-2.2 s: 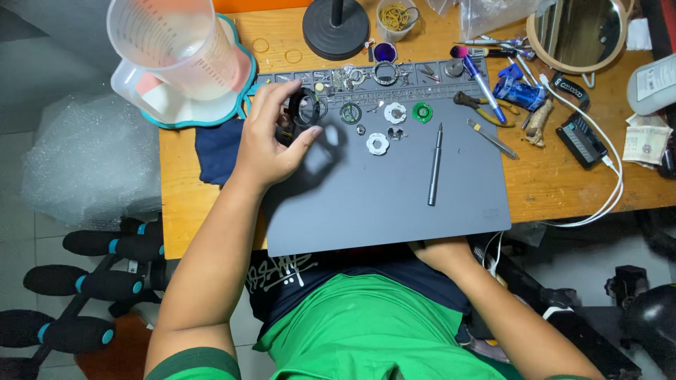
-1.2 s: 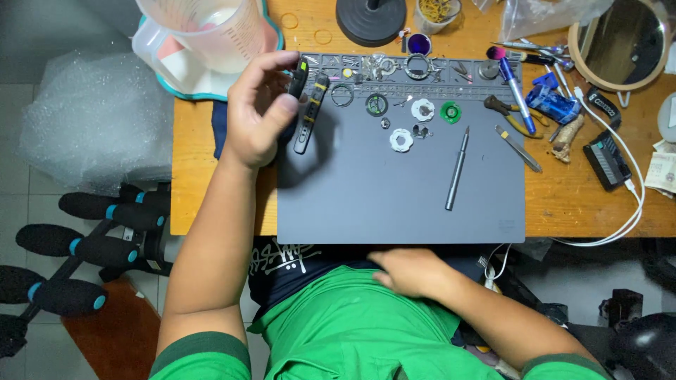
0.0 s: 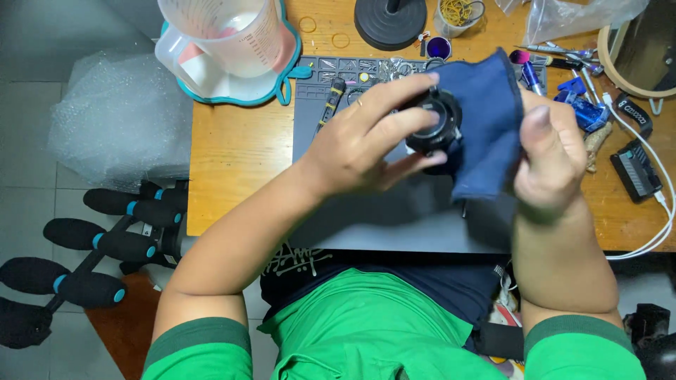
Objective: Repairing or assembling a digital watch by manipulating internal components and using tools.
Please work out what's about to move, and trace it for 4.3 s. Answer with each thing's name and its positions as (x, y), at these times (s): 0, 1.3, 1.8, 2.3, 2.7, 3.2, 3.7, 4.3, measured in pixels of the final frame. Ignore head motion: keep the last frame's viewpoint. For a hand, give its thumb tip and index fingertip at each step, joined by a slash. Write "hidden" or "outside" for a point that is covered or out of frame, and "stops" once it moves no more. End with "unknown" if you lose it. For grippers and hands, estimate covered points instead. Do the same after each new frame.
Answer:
black and lime watch case: (433, 121) (438, 93) (426, 101) (440, 108) (427, 107) (411, 105) (423, 109) (436, 102)
navy blue cloth: (484, 121) (420, 88) (422, 102) (444, 91) (444, 88) (427, 88) (436, 90) (455, 92)
clear plastic measuring jug: (224, 37) (227, 8) (231, 6) (244, 24) stops
left hand: (436, 157)/(428, 115) (258, 38)/(229, 23) (255, 33)/(222, 22) (390, 112)/(400, 94) (390, 132)/(404, 116) (400, 120)/(390, 120) (405, 119)/(409, 110) (413, 134)/(421, 104)
right hand: (532, 107)/(472, 112) (450, 97)/(461, 70) (435, 102)/(463, 86) (428, 107)/(431, 77) (424, 102)/(432, 84) (417, 105)/(423, 95) (417, 113)/(424, 105) (427, 107)/(426, 110)

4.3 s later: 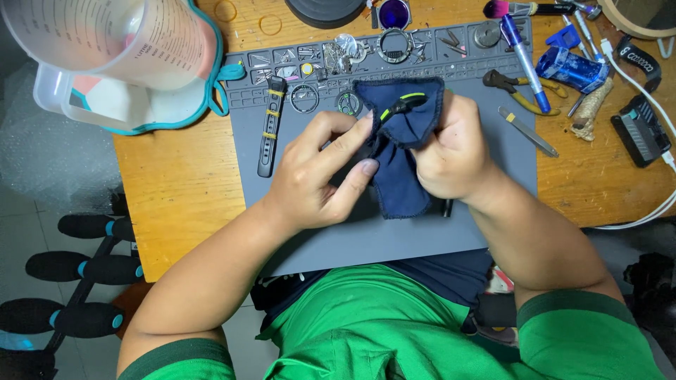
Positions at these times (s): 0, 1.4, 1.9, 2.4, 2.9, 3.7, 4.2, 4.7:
black and lime watch case: (399, 107) (383, 116) (371, 131) (366, 143) (356, 135) (361, 128) (360, 139) (359, 137)
navy blue cloth: (399, 142) (374, 118) (385, 146) (373, 122) (393, 125) (391, 141) (386, 147) (387, 148)
left hand: (370, 158)/(376, 117) (328, 131)/(347, 115) (353, 146)/(370, 122) (366, 168)/(355, 114) (342, 152)/(350, 95) (354, 153)/(350, 99) (362, 163)/(354, 108) (366, 163)/(355, 113)
right hand: (390, 111)/(389, 115) (413, 113)/(382, 86) (383, 111)/(387, 106) (372, 126)/(367, 111) (387, 129)/(400, 101) (378, 154)/(395, 106) (375, 160)/(385, 129) (374, 156)/(387, 143)

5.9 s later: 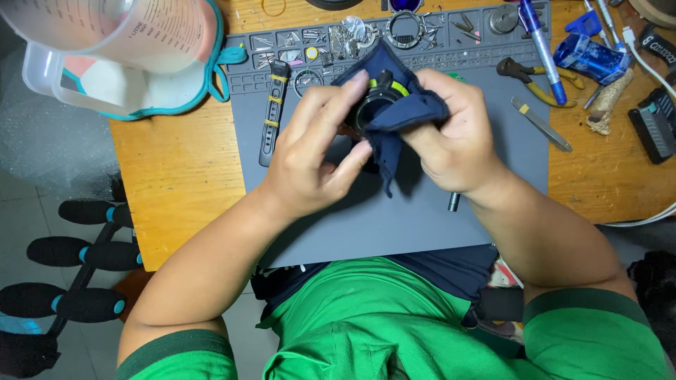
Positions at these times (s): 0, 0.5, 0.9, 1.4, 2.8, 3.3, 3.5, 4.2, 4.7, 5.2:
black and lime watch case: (380, 103) (391, 103) (388, 106) (375, 100) (370, 120) (368, 126) (368, 127) (377, 113) (411, 160) (397, 131)
navy blue cloth: (399, 114) (397, 134) (405, 136) (406, 138) (402, 133) (400, 133) (399, 133) (631, 118) (500, 119) (500, 119)
gray precision screwdriver: (454, 201) (454, 201) (454, 201) (454, 201) (454, 201) (454, 201) (454, 201) (454, 201) (454, 201) (472, 107)
left hand: (373, 146)/(363, 84) (377, 139)/(369, 86) (376, 141)/(359, 80) (368, 136)/(343, 70) (353, 136)/(346, 98) (351, 139)/(346, 111) (351, 139)/(346, 111) (365, 119)/(367, 93) (403, 165)/(421, 145) (394, 128)/(396, 134)
right hand: (381, 121)/(391, 104) (378, 122)/(392, 94) (432, 84)/(433, 124) (406, 112)/(392, 90) (390, 140)/(393, 111) (388, 142)/(395, 114) (388, 143)/(395, 114) outside/(634, 105) (479, 148)/(497, 123) (476, 137)/(463, 121)

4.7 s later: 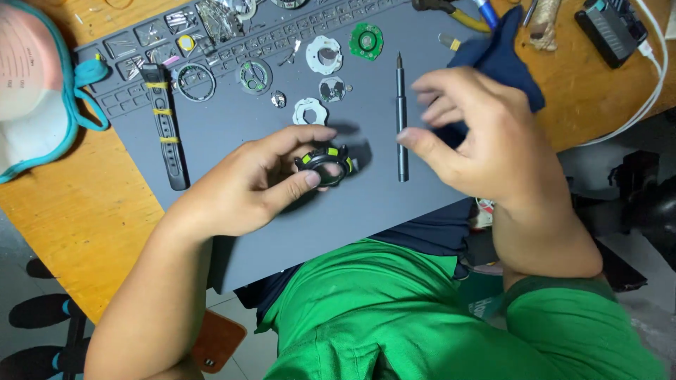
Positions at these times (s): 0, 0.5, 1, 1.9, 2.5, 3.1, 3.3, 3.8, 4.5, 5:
black and lime watch case: (325, 166) (300, 132) (287, 119) stops
gray precision screwdriver: (401, 118) (404, 108) (435, 59) (389, 152) (382, 154) (378, 158) (378, 159) (380, 162) (382, 167) (382, 169)
left hand: (316, 177)/(335, 141) (293, 132)/(302, 133) (279, 103)/(304, 114) (283, 115)/(304, 107) (282, 115)/(303, 107) stops
right hand: (406, 125)/(421, 88) (406, 103)/(387, 85) (401, 58)/(395, 56) (354, 153)/(343, 130) (348, 149)/(339, 134) (341, 147)/(333, 133) (341, 149)/(334, 135) (342, 152)/(337, 138) (346, 157)/(335, 141) (346, 159)/(335, 140)

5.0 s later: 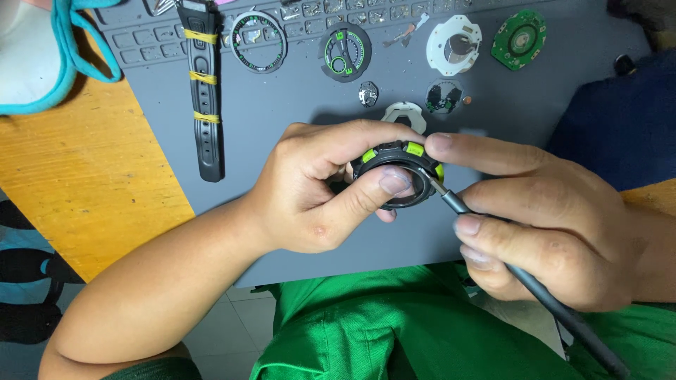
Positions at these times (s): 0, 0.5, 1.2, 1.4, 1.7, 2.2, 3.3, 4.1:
gray precision screwdriver: (530, 283) (524, 280) (535, 266) (541, 271) (541, 274) (539, 278) (527, 275) (551, 196)
left hand: (401, 176)/(419, 145) (403, 175)/(423, 142) (395, 157)/(423, 126) (395, 158)/(424, 128) (398, 160)/(424, 129) (404, 161)/(425, 123) (397, 156)/(424, 123) (381, 150)/(425, 135)
right hand: (468, 241)/(468, 220) (463, 232)/(463, 214) (474, 228)/(473, 211) (477, 227)/(472, 212) (477, 229)/(473, 208) (476, 227)/(467, 210) (452, 204)/(453, 198) (499, 203)/(491, 140)

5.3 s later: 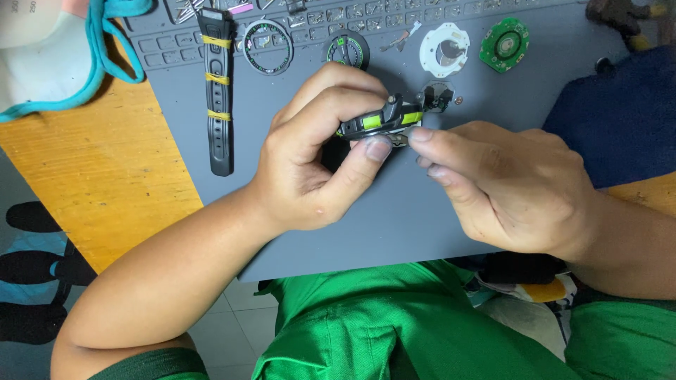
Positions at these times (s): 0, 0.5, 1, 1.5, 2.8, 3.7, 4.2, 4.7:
black and lime watch case: (381, 121) (384, 124) (382, 137) (382, 140) (382, 152) stops
gray precision screwdriver: (425, 156) (465, 172) (477, 183) (476, 189) (463, 195) (473, 193) (476, 200) (480, 194)
left hand: (380, 136)/(388, 112) (381, 136)/(375, 126) (384, 146)/(367, 142) (384, 153)/(374, 143) (390, 167)/(372, 156) (391, 161)/(371, 156) (392, 168)/(378, 150) (394, 168)/(389, 147)
right hand: (445, 162)/(426, 137) (439, 168)/(418, 139) (435, 171)/(421, 154) (434, 176)/(417, 158) (440, 189)/(428, 166) (433, 179)/(427, 160) (441, 191)/(430, 173) (441, 181)/(436, 159)

